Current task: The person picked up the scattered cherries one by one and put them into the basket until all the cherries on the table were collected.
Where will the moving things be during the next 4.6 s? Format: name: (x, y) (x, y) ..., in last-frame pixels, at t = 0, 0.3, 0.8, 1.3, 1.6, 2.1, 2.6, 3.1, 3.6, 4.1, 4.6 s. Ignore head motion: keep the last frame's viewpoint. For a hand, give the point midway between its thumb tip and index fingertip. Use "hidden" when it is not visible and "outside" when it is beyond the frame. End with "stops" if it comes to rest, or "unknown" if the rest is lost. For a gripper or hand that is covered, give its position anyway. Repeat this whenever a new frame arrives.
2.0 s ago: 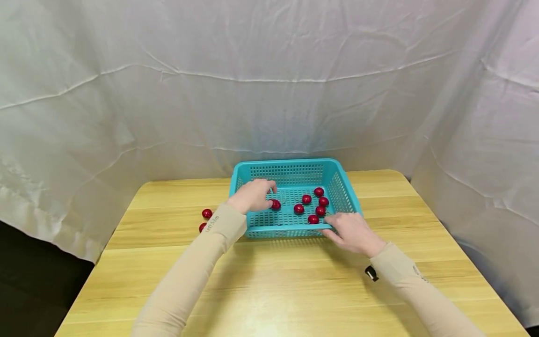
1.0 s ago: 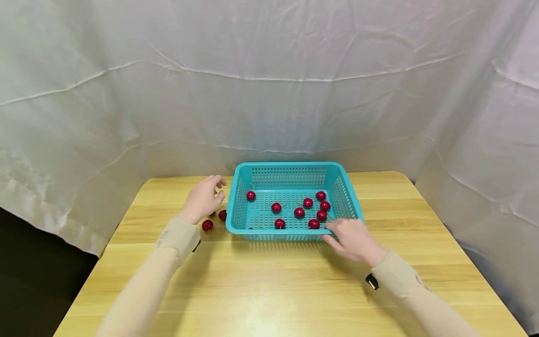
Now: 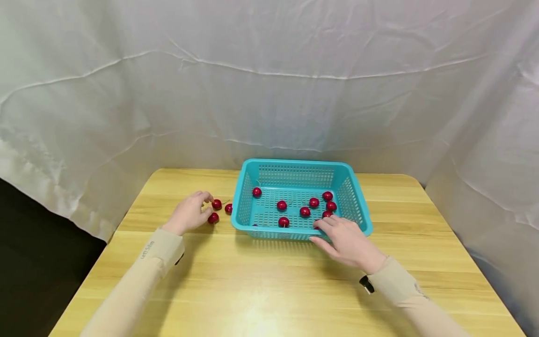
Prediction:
red cherry: (213, 218) (213, 218) (213, 218) (215, 219) (215, 220) (215, 218) (215, 219) (214, 219) (213, 218) (213, 214) (221, 196)
left hand: (214, 205) (220, 213) (221, 222) (219, 224) (219, 225) (217, 226) (215, 226) (215, 226) (214, 227) (215, 220) (223, 203)
right hand: (314, 233) (303, 234) stops

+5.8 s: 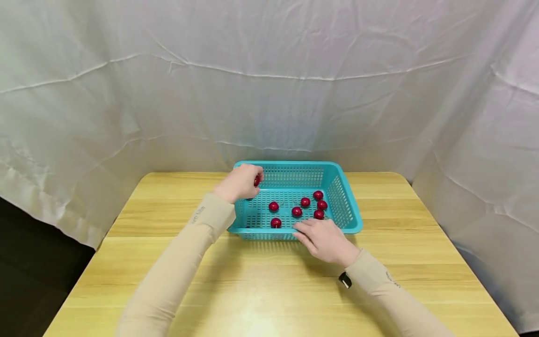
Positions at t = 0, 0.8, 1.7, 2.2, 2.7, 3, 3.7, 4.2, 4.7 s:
red cherry: (257, 180) (267, 186) (266, 211) stops
left hand: (259, 185) (271, 190) (266, 193) (253, 188) (231, 182) (221, 180) (219, 194) (223, 200) (226, 205)

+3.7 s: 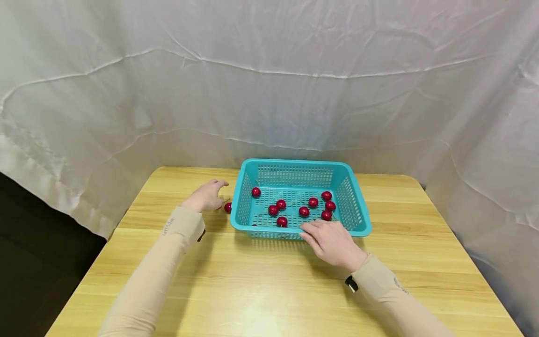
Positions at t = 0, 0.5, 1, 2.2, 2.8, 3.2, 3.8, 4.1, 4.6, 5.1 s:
red cherry: hidden hidden hidden (218, 207) (218, 208) (219, 209) (219, 210) (219, 208) (220, 197) (222, 187)
left hand: (227, 191) (230, 198) (233, 203) (222, 211) (222, 213) (221, 213) (216, 217) (217, 215) (223, 202) (227, 191)

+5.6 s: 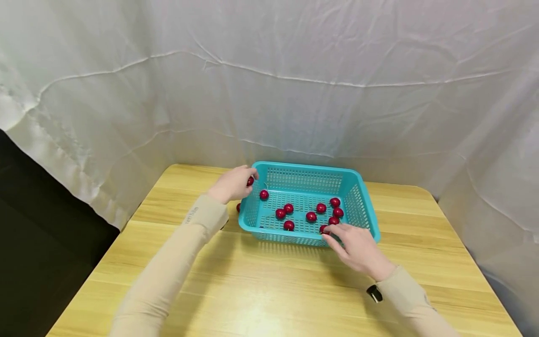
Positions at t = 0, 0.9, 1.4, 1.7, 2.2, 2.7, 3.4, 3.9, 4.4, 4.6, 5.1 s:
red cherry: (250, 181) (260, 219) stops
red cherry: (239, 208) (239, 208) (239, 208) (239, 208) (239, 208) (239, 208) (239, 208) (237, 210) (234, 212) (231, 213) (223, 214)
left hand: (257, 183) (283, 191) (258, 185) (244, 190) (244, 196) (246, 197) (236, 197) (244, 204) (240, 211) (236, 213) (226, 216)
right hand: (325, 236) (329, 239) (351, 218) (372, 211) (373, 214) (372, 215) (351, 218) (322, 230) (316, 232) stops

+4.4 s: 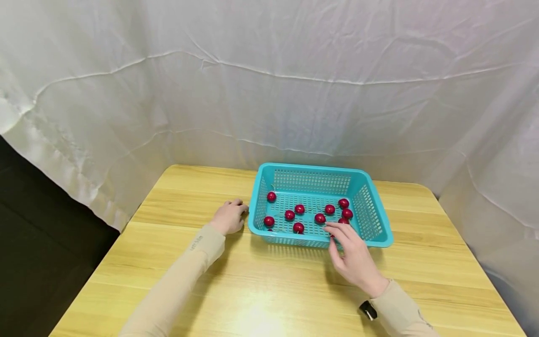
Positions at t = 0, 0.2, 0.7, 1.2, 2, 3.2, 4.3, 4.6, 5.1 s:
red cherry: (242, 214) (239, 215) (231, 217) (230, 219) (225, 214) (258, 182) (278, 211) stops
left hand: (247, 214) (244, 216) (234, 219) (231, 223) (228, 220) (260, 187) (288, 194) (286, 195) (270, 190)

